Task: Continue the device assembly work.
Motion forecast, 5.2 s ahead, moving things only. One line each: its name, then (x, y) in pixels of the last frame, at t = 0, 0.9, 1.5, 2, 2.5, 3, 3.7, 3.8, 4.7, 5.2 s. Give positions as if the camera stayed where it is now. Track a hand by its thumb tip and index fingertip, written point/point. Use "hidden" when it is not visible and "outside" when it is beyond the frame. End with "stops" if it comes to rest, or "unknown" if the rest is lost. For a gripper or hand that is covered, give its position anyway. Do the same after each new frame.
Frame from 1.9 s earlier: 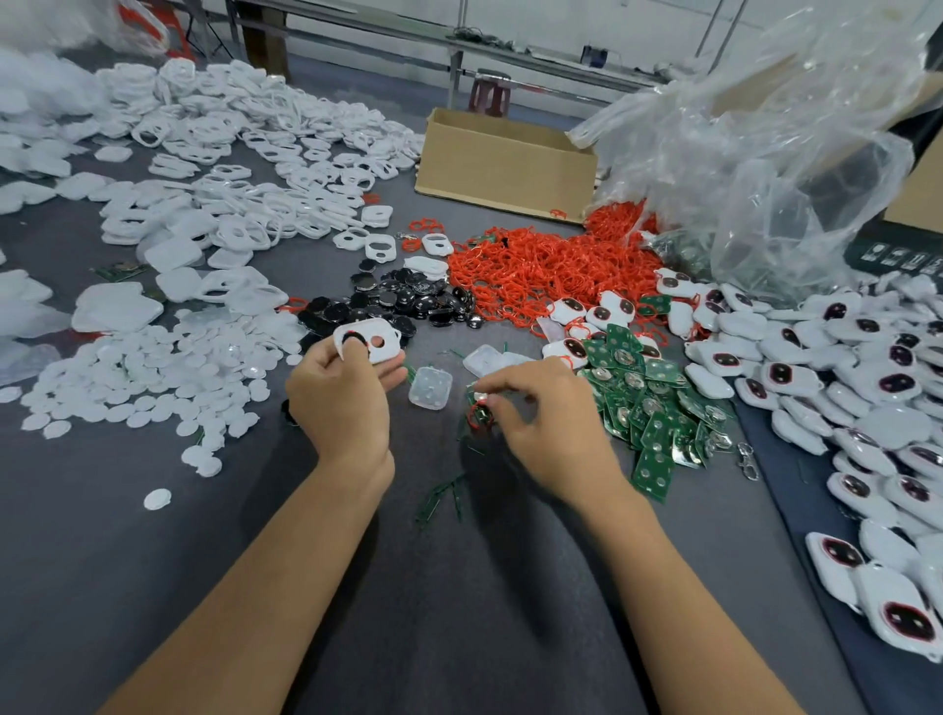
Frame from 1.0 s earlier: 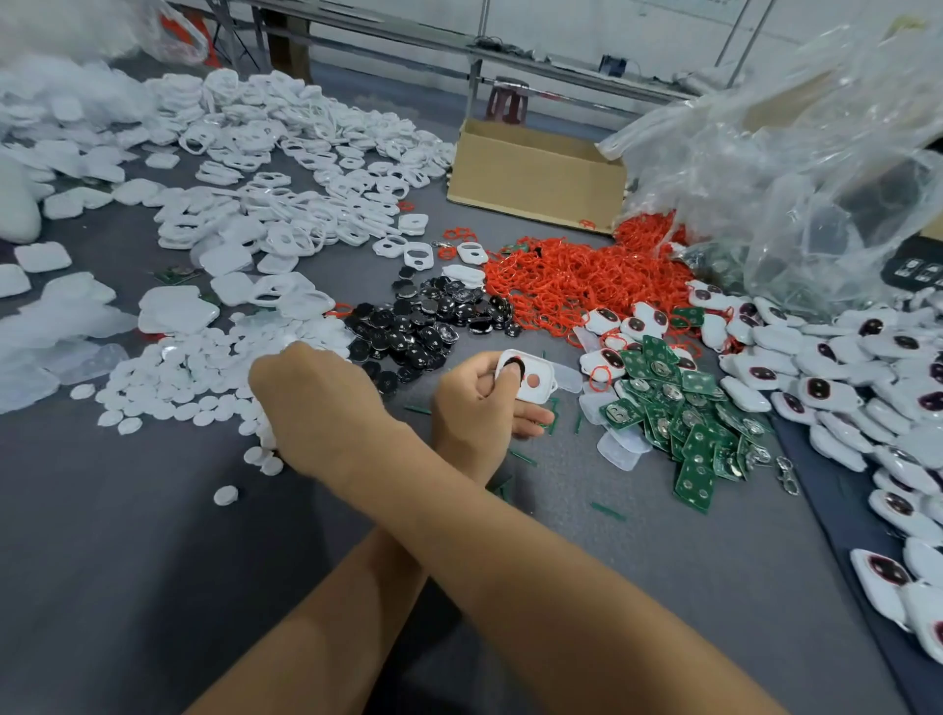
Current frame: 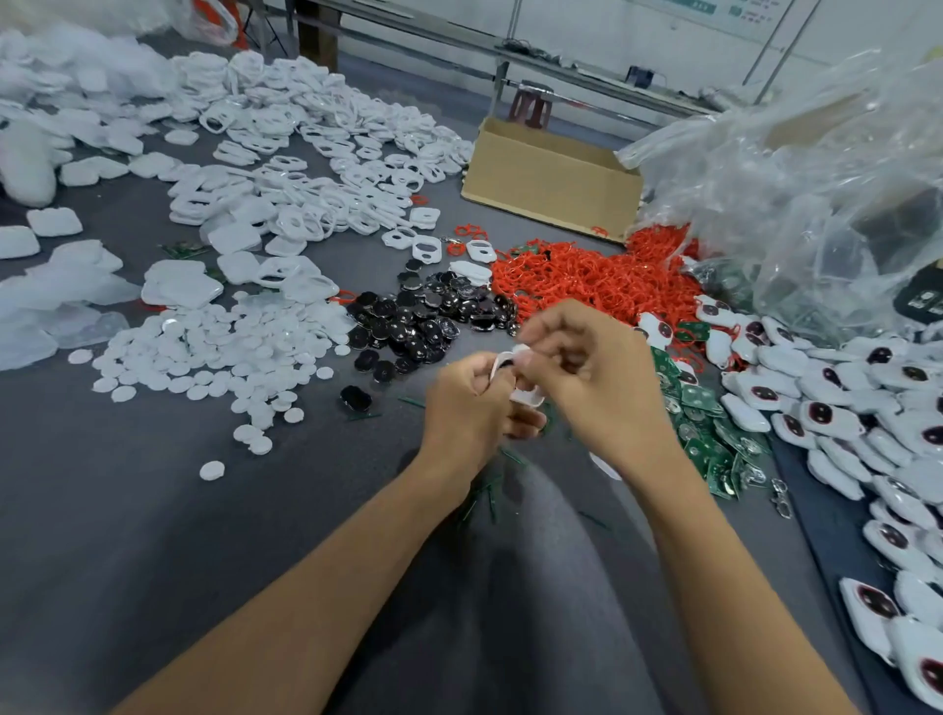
white device front shell with dark window: (514, 376) (534, 388) (523, 387) (520, 388) (511, 387) (513, 387) (519, 391) (519, 391) (555, 410) (549, 407)
small white round disc: (522, 354) (543, 398) (537, 394) (533, 396) (524, 392) (525, 392) (532, 397) (531, 396) hidden hidden
translucent plastic insert: (626, 445) (626, 445) (626, 445) (626, 445) (626, 445) (625, 447) (605, 392) (605, 385) (559, 410) (551, 407)
left hand: (509, 366)/(523, 378) (520, 375)/(531, 381) (521, 388)/(522, 386) (523, 383)/(527, 384) (505, 393)/(514, 378) (505, 392)/(514, 376) (512, 394)/(521, 379) (513, 394)/(521, 378) (566, 447)/(564, 397) (559, 432)/(564, 390)
right hand: (518, 357)/(517, 347) (537, 397)/(558, 374) (550, 384)/(541, 364) (537, 396)/(529, 375) (690, 411)/(654, 379) (606, 455)/(624, 456) (601, 383)/(616, 366) (595, 393)/(619, 351) (566, 388)/(559, 377) (558, 390)/(551, 378)

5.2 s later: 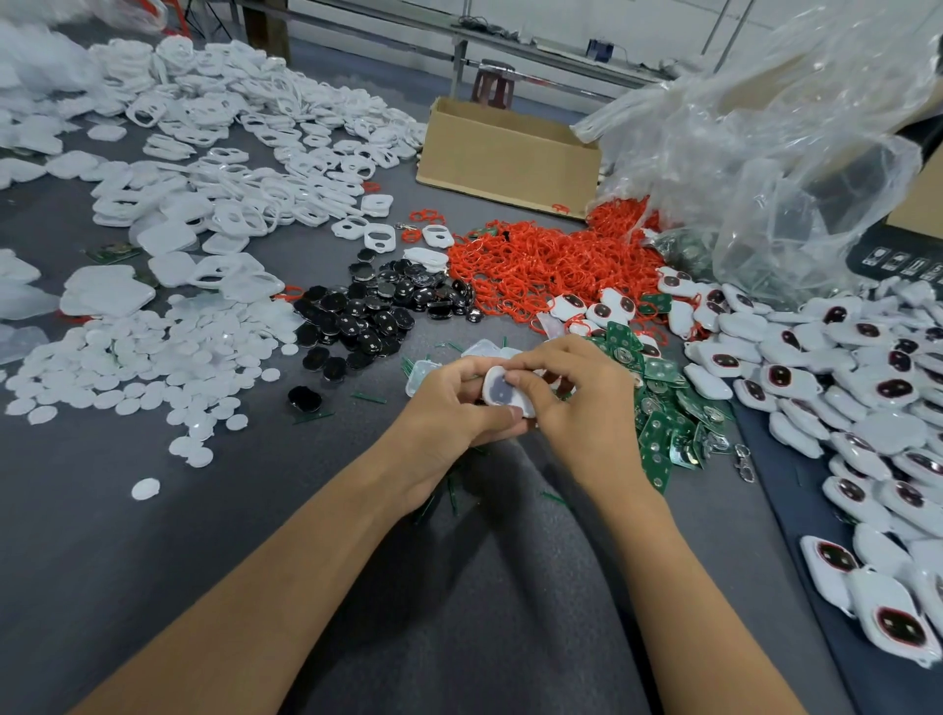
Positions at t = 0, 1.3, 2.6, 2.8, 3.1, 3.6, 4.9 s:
white device front shell with dark window: (507, 392) (478, 376) (495, 387) stops
translucent plastic insert: (507, 392) (477, 374) hidden hidden hidden hidden hidden
green circuit board: hidden (638, 369) (495, 387) stops
left hand: (518, 417)/(522, 374) (482, 385)/(483, 363) (506, 419)/(501, 374) (508, 417)/(502, 373) (509, 417)/(502, 373) (510, 417)/(501, 372) (490, 382)/(502, 372)
right hand: (516, 374)/(507, 363) (618, 367)/(641, 357) (506, 397)/(507, 375) (508, 396)/(505, 377) (508, 397)/(504, 383) (509, 398)/(505, 380) (499, 396)/(494, 380)

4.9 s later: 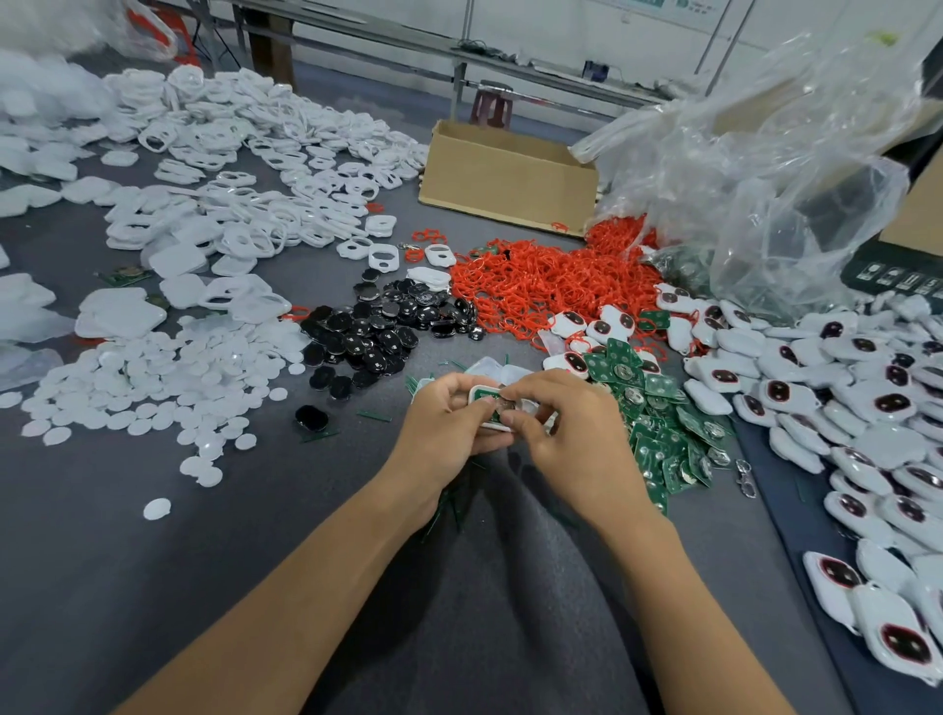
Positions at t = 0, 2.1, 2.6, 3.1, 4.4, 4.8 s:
white plastic back cover: hidden (262, 229) (515, 355) (522, 360) (498, 398) (493, 398)
right hand: (502, 413)/(497, 397) (276, 212)/(269, 212) (503, 372)/(507, 349) (523, 391)/(533, 332) (512, 389)/(503, 371) (500, 390)/(487, 373)

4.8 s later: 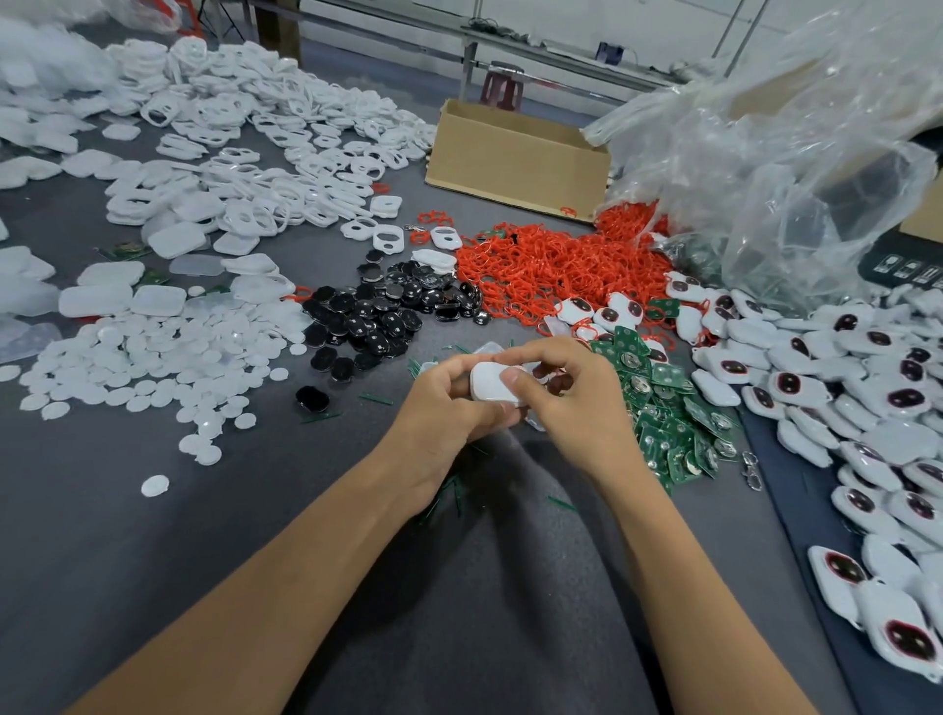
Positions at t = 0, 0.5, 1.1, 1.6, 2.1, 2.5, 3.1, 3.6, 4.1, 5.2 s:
white device front shell with dark window: (497, 388) (504, 399) (511, 373) (513, 372) (510, 381) (505, 393) (500, 386) (498, 386) (486, 381) (496, 392)
green circuit board: hidden hidden hidden hidden hidden (506, 392) (500, 386) (498, 386) (484, 376) (495, 390)
white plastic back cover: (497, 383) (505, 396) (511, 367) (513, 368) (510, 373) (506, 364) (567, 339) (554, 348) (544, 352) (542, 353)
left hand: (513, 408)/(508, 363) (492, 373)/(508, 381) (500, 372)/(513, 374) (497, 376)/(508, 382) (515, 374)/(513, 360) (510, 388)/(514, 371) (504, 406)/(500, 363) (510, 413)/(501, 363) (486, 379)/(497, 364) (507, 394)/(501, 373)
right hand: (505, 375)/(492, 357) (508, 390)/(514, 389) (525, 361)/(520, 362) (501, 384)/(505, 343) (520, 373)/(499, 355) (518, 354)/(510, 351) (547, 378)/(518, 363) (499, 387)/(506, 376) (496, 384)/(495, 368) (523, 364)/(534, 316)

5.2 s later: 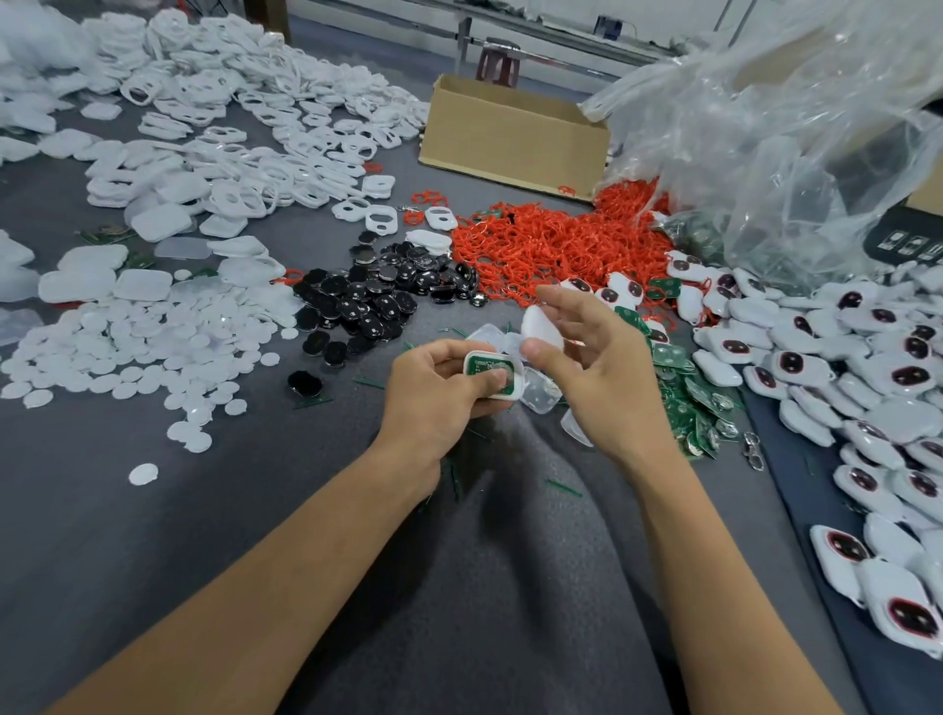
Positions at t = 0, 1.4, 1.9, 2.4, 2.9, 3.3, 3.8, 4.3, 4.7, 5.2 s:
white device front shell with dark window: (494, 374) (493, 369) (503, 369) (499, 375) (493, 368) (495, 369) (506, 362) (518, 363) (515, 341) (502, 349)
white plastic back cover: (541, 333) (493, 365) (503, 366) (499, 372) (493, 365) (495, 368) (506, 358) (518, 358) (516, 336) hidden
left hand: (505, 376)/(498, 355) (477, 349)/(498, 341) (493, 355)/(510, 339) (485, 359)/(510, 341) (486, 359)/(499, 343) (488, 341)/(497, 336) (491, 350)/(498, 388) (497, 358)/(510, 397) (494, 342)/(509, 372) (494, 355)/(500, 324)
right hand: (521, 345)/(532, 295) (507, 355)/(494, 336) (507, 362)/(505, 356) (502, 364)/(505, 366) (496, 368)/(503, 364) (502, 345)/(501, 359) (507, 362)/(498, 355) (513, 367)/(491, 349) (513, 351)/(499, 318) (499, 363)/(503, 328)

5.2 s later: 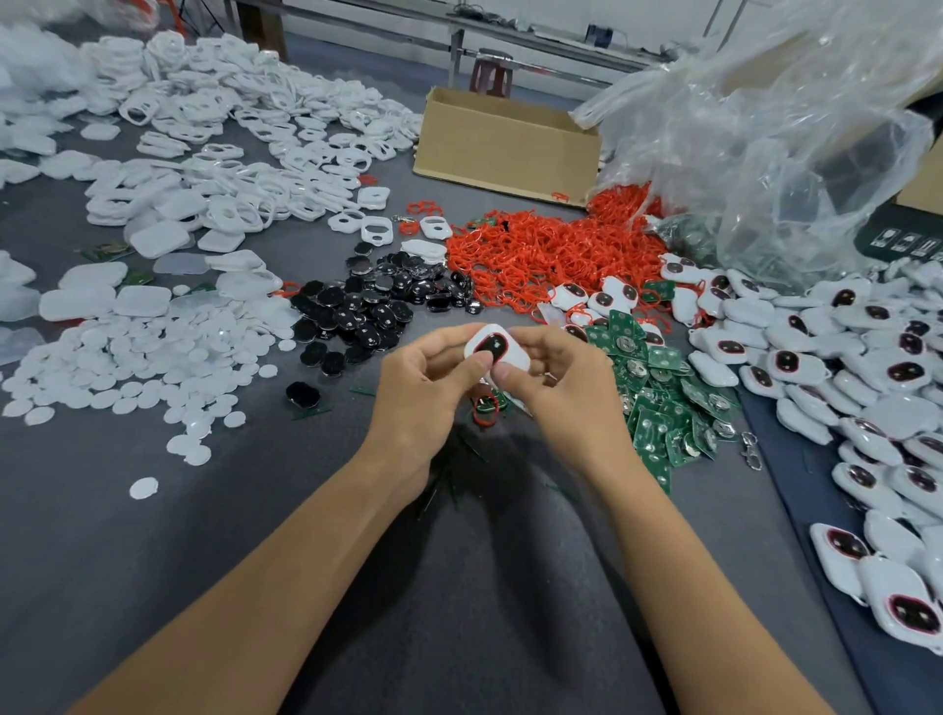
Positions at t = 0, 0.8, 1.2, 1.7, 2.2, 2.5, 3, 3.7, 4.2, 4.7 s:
white device front shell with dark window: (497, 355) (503, 357) (498, 342) (515, 370) (488, 356) (502, 356) (507, 351) (499, 341) (499, 356) (499, 344)
left hand: (489, 362)/(495, 331) (494, 362)/(505, 318) (487, 346)/(494, 318) (505, 354)/(510, 344) (467, 337)/(473, 334) (482, 338)/(486, 313) (499, 349)/(506, 338) (484, 355)/(487, 314) (484, 357)/(493, 329) (486, 332)/(509, 322)
right hand: (494, 369)/(498, 334) (504, 374)/(495, 336) (503, 350)/(490, 327) (532, 352)/(519, 355) (491, 343)/(476, 347) (485, 368)/(488, 358) (503, 347)/(504, 348) (503, 352)/(504, 320) (498, 369)/(492, 323) (521, 339)/(485, 327)

